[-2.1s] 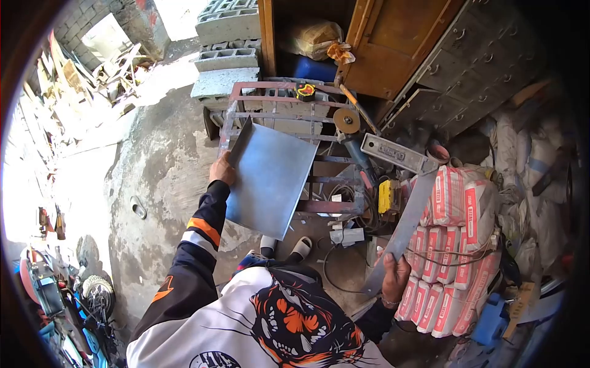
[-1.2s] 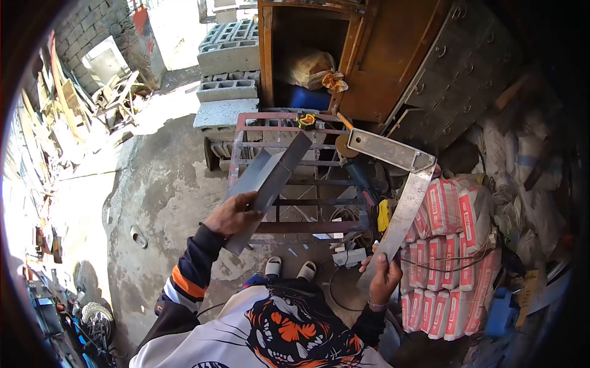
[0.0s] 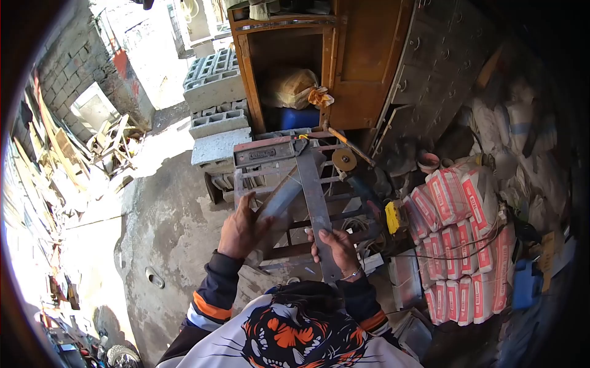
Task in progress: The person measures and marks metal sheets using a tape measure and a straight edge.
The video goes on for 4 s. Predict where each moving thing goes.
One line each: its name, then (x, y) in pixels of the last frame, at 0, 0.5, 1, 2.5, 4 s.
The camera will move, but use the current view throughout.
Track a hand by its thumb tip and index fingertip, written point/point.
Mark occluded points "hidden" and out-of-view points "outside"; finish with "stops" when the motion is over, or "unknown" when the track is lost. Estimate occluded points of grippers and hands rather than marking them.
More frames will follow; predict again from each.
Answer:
shiny bluish metal sheet with folded edges: (279, 204) (294, 196) (300, 194) (293, 201) (311, 196)
steel try square: (311, 184) (328, 170) (342, 170) (250, 167) (262, 199)
left hand: (269, 219)/(256, 197) (285, 214)/(278, 204) (297, 227)/(281, 190) (262, 199)/(254, 192) (283, 223)/(268, 216)
right hand: (323, 231)/(310, 233) (337, 222)/(322, 223) (381, 221)/(386, 196) (280, 210)/(306, 184) (301, 223)/(326, 182)

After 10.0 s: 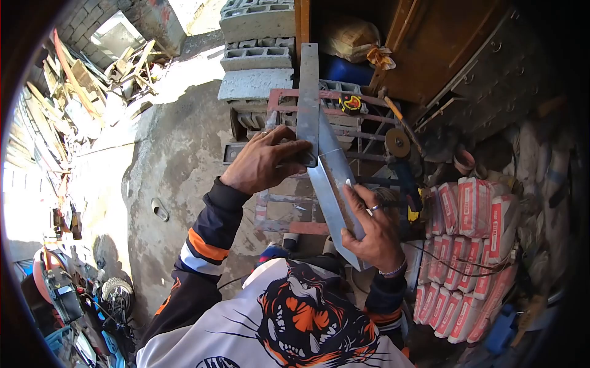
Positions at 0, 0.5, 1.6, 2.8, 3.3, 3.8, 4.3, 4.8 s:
small white chalk piece: (348, 182) (348, 182) (348, 182) (350, 182) (350, 181) (342, 116) (323, 113) (322, 116)
right hand: (348, 229)/(347, 185) (348, 229)/(346, 184) (348, 230)/(347, 185) (348, 231)/(347, 185) (341, 230)/(348, 185) (347, 123)/(349, 122) (327, 116)/(327, 112) (329, 121)/(328, 118)

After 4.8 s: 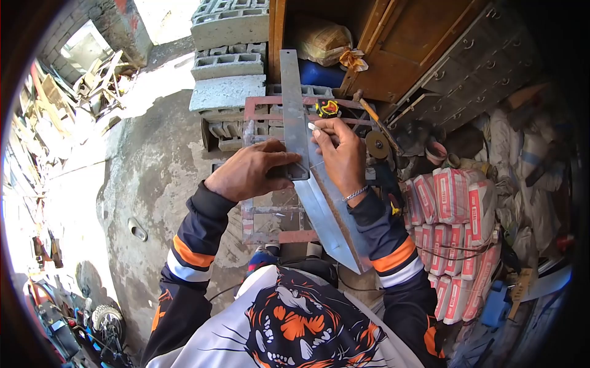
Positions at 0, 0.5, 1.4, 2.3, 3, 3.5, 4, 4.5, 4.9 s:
shiny bluish metal sheet with folded edges: (330, 202) (329, 203) (328, 203) (331, 203) (330, 204) (329, 206) (331, 204) (333, 191) (348, 188)
steel try square: (295, 130) (295, 129) (295, 131) (296, 131) (296, 131) (295, 132) (297, 131) (266, 130) (230, 187)
small white chalk piece: (312, 126) (312, 127) hidden (310, 111) (308, 113) (311, 165) hidden hidden hidden
left hand: (285, 186)/(298, 158) (285, 186)/(299, 157) (285, 186)/(300, 159) (286, 183)/(300, 156) (285, 183)/(299, 158) (285, 184)/(298, 156) (285, 183)/(298, 157) (264, 193)/(269, 160) (240, 222)/(231, 201)

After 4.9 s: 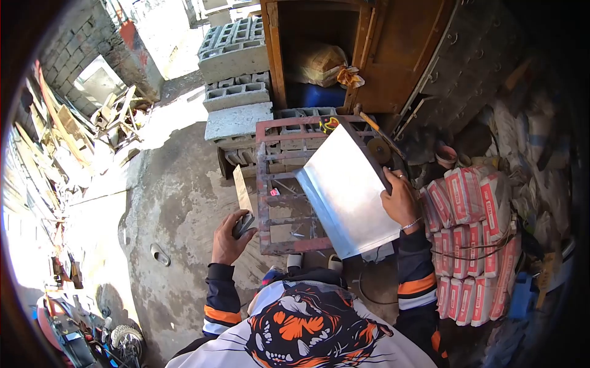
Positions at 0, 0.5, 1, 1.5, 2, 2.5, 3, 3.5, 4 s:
shiny bluish metal sheet with folded edges: (348, 191) (309, 172) (294, 169) (297, 173) (296, 178) stops
steel try square: (244, 201) (239, 203) (247, 218) (275, 197) (308, 201) (357, 221) (353, 252) (356, 303) hidden
left hand: (255, 232)/(246, 212) (261, 238)/(249, 223) (280, 254)/(271, 241) (298, 239)/(295, 220) (330, 245)/(325, 229) (360, 272)/(362, 255) (352, 301)/(356, 288) (368, 332)/(368, 323) (368, 349)/(363, 344)
right hand: (385, 192)/(386, 169) (342, 182)/(343, 182) (320, 183)/(322, 182) (313, 197)/(330, 184) (361, 211)/(357, 205) (405, 254)/(404, 246) (373, 331)/(375, 333) (403, 313)/(407, 311) (399, 290)/(405, 290)

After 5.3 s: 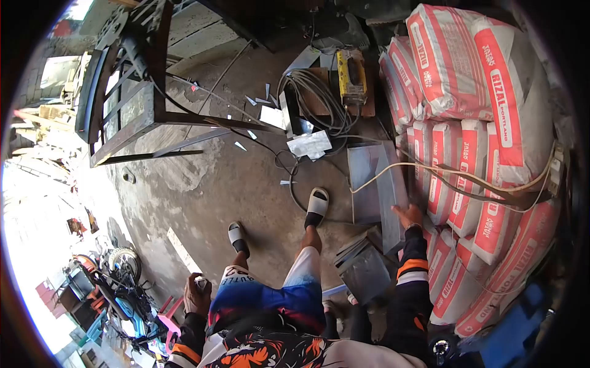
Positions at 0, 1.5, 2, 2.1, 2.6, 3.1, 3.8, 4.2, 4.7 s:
steel try square: (187, 259) (82, 103) (81, 128) (82, 134) (63, 170) (69, 183) (76, 177) (80, 173) (89, 176)
weathered grey metal sheet with folded edges: (390, 193) (241, 291) (59, 78) hidden hidden (51, 119) (71, 116) (66, 117) (65, 126)
left hand: (208, 286)/(199, 276) (97, 117)/(91, 103) (94, 158)/(86, 138) (96, 168)/(87, 148) (84, 188)/(65, 177) (80, 191)/(73, 186) (83, 184)/(79, 178) (86, 180)/(83, 175) (87, 179)/(92, 172)
right hand: (392, 207)/(407, 203) (263, 319)/(285, 313) (82, 314)/(107, 302) unknown

